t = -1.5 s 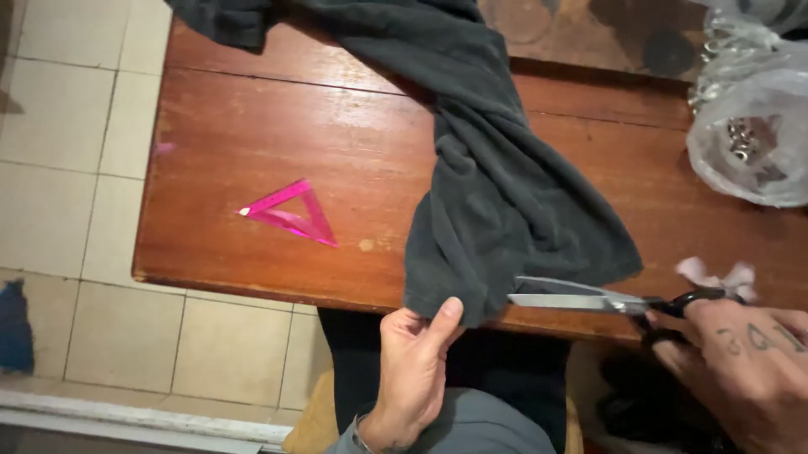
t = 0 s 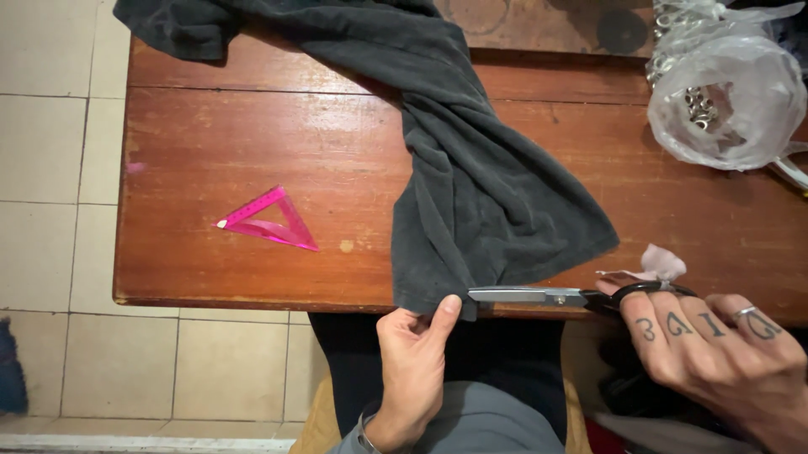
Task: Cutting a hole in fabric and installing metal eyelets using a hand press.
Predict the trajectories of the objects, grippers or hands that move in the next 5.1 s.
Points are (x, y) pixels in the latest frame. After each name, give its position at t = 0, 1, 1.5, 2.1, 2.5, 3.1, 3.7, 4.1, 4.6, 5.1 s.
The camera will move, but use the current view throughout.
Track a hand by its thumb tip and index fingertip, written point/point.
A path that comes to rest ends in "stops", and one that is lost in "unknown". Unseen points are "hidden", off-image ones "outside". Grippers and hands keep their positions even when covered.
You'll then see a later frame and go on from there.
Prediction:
dark gray trousers: (457, 154) (452, 145) (416, 143) (380, 90) (466, 119) (460, 154) (458, 153) (455, 151) (456, 156) (456, 159)
black-handled scissors with pink ribbon: (587, 299) (612, 261) (565, 305) (804, 250) (591, 297) (585, 400) (476, 380) (487, 403) (620, 331) (597, 276)
left hand: (454, 299)/(465, 306) (380, 291)/(389, 280) (380, 288)/(413, 261) (307, 252)/(302, 166) (345, 269)/(383, 214) (362, 291)/(397, 256) (347, 300)/(379, 265) (449, 313)/(483, 307) (503, 302)/(503, 282) (504, 305)/(511, 285)
right hand: (621, 293)/(675, 324) (573, 270)/(595, 251) (527, 295)/(540, 280) (765, 165)/(795, 181) (607, 269)/(616, 266) (523, 351)/(572, 350) (492, 323)/(504, 339) (498, 359)/(500, 349) (562, 311)/(592, 310) (554, 283)/(586, 282)

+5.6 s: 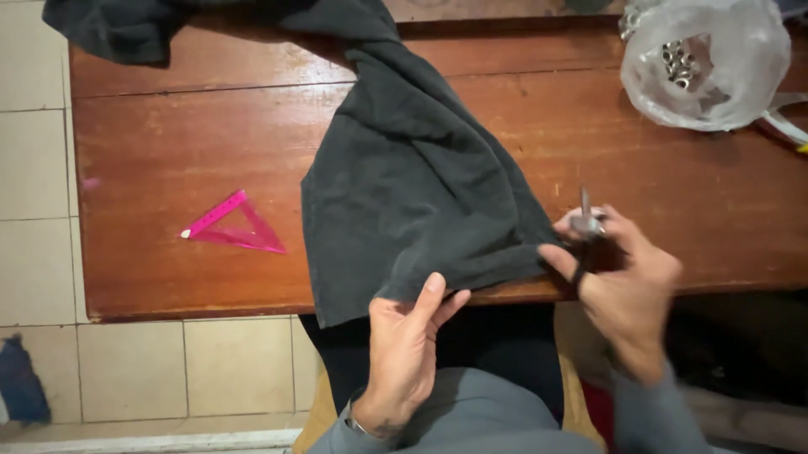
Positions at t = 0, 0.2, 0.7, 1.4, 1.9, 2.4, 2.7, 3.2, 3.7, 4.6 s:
dark gray trousers: (414, 136) (413, 136) (402, 136) stops
black-handled scissors with pink ribbon: (587, 231) (621, 264) (596, 287) (587, 289) (603, 256) (564, 249) (581, 234) (600, 260) (572, 291) (570, 288)
left hand: (434, 278)/(445, 265) (435, 281)/(451, 269) (445, 286)/(453, 278) (448, 291)/(459, 281) (442, 284)/(465, 273) (402, 292)/(425, 286) (401, 296)/(419, 297) (426, 296)/(429, 289) (431, 296)/(428, 291) (439, 299)/(439, 308)
right hand: (549, 243)/(575, 236) (611, 279)/(672, 267) (639, 296)/(660, 296) (622, 285)/(681, 313) (562, 276)/(577, 267) (535, 266)/(545, 257) (548, 256)/(564, 247) (631, 314)/(637, 275) (627, 308)/(646, 296) (641, 295)/(655, 297)

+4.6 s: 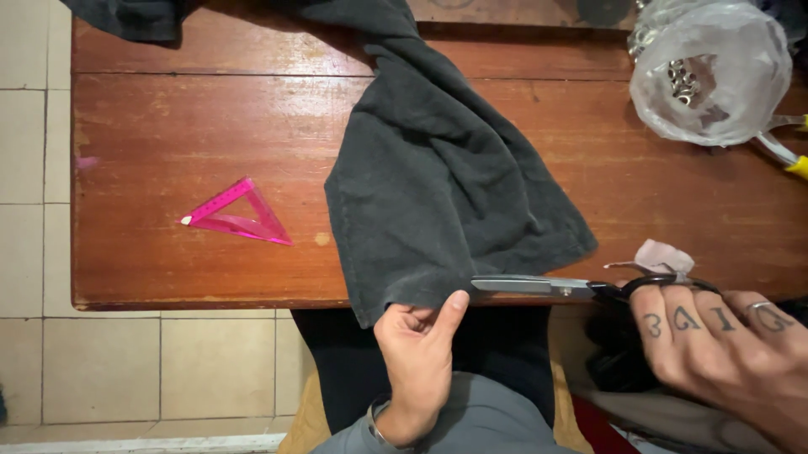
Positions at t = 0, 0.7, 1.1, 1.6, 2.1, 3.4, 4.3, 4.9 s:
black-handled scissors with pink ribbon: (591, 290) (624, 266) (598, 286) (603, 285) (602, 286) (605, 242) (591, 286) (586, 289)
left hand: (459, 296)/(458, 304) (458, 290)/(444, 300) (458, 292)/(443, 275) (464, 292)/(457, 283) (464, 293)/(459, 280) (434, 288)/(441, 273) (432, 304)/(437, 310) (441, 306)/(447, 314)
right hand: (662, 299)/(676, 302) (689, 280)/(700, 271) (656, 291)/(678, 278) (661, 293)/(673, 278) (665, 300)/(669, 276) (581, 257)/(594, 251) (663, 314)/(656, 271) (661, 300)/(633, 280)

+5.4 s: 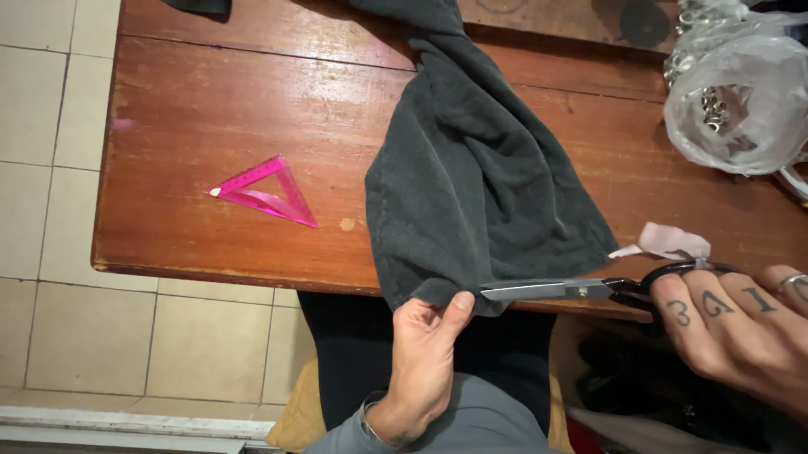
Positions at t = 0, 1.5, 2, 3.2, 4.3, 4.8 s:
dark gray trousers: (470, 131) (460, 117) (456, 60) (450, 143) stops
black-handled scissors with pink ribbon: (609, 290) (630, 237) (674, 265) (634, 289) (604, 291) (599, 291)
left hand: (467, 294)/(472, 304) (460, 287)/(470, 277) (455, 244)/(451, 204) (470, 293)/(474, 289) (472, 290)/(476, 284) (474, 291)/(478, 296)
right hand: (686, 302)/(663, 273) (557, 300)/(587, 243) (641, 195)/(682, 203) (686, 335)/(693, 281) (674, 303)/(689, 308) (680, 309)/(663, 291)

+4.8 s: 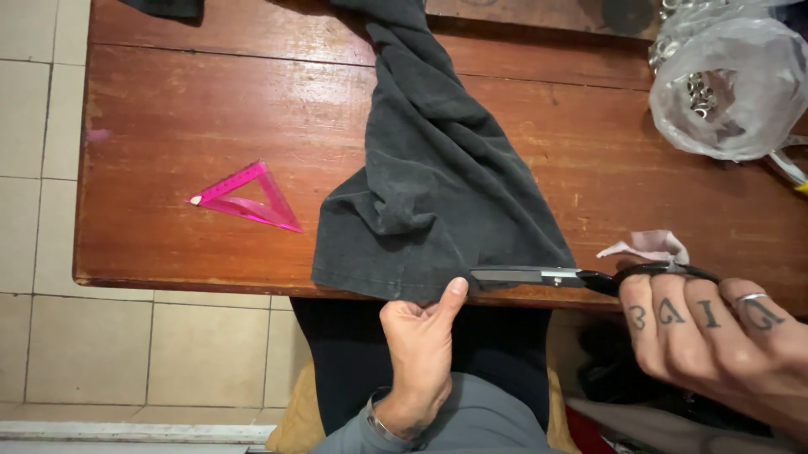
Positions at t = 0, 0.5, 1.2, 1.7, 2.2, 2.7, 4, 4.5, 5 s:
dark gray trousers: (432, 132) (436, 132) (435, 134) (437, 134) (435, 132) (434, 131) (444, 121) (437, 135) (436, 133)
black-handled scissors with pink ribbon: (583, 279) (611, 248) (564, 276) (564, 279) (566, 278) (563, 277) (555, 247) (581, 267) (560, 280)
left hand: (461, 284)/(466, 289) (440, 277)/(452, 272) (430, 288)/(441, 299) (431, 289)/(450, 302) (427, 283)/(441, 308) (429, 284)/(447, 301) (367, 277)/(394, 279) (412, 290)/(420, 283) (422, 294)/(428, 288)
right hand: (663, 294)/(645, 276) (675, 272)/(657, 265) (634, 257)/(650, 277) (620, 282)/(622, 268) (627, 281)/(619, 265) (632, 277)/(613, 263) (539, 280)/(574, 268) (610, 300)/(630, 271) (620, 304)/(615, 268)

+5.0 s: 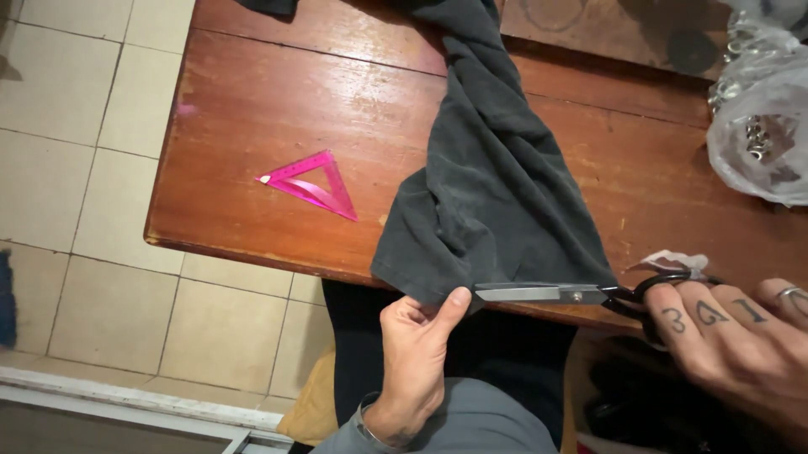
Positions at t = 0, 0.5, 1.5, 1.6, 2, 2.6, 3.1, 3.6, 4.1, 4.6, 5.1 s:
dark gray trousers: (495, 139) (492, 138) (487, 138) (481, 140) (487, 139) (494, 140) (495, 151) (494, 146) (492, 147) (496, 144) (479, 143)
black-handled scissors with pink ribbon: (602, 295) (597, 292) (572, 290) (564, 286) (622, 234) (590, 238) (600, 237) (592, 288) (581, 290) (581, 295) (608, 231)
left hand: (463, 293)/(469, 288) (463, 294)/(470, 292) (459, 288)/(459, 297) (457, 287)/(463, 295) (453, 286)/(466, 277) (419, 282)/(434, 276) (406, 288)/(417, 280) (418, 293)/(437, 286) (426, 293)/(448, 309) (430, 291)/(451, 303) (415, 288)/(443, 276)
right hand: (662, 325)/(662, 288) (663, 307)/(658, 279) (639, 290)/(648, 293) (647, 284)/(671, 302) (666, 253)/(663, 237) (562, 274)/(597, 273) (580, 267)/(619, 271) (636, 310)/(657, 291) (632, 307)/(645, 286) (644, 294)/(636, 299) (655, 259)/(648, 244)

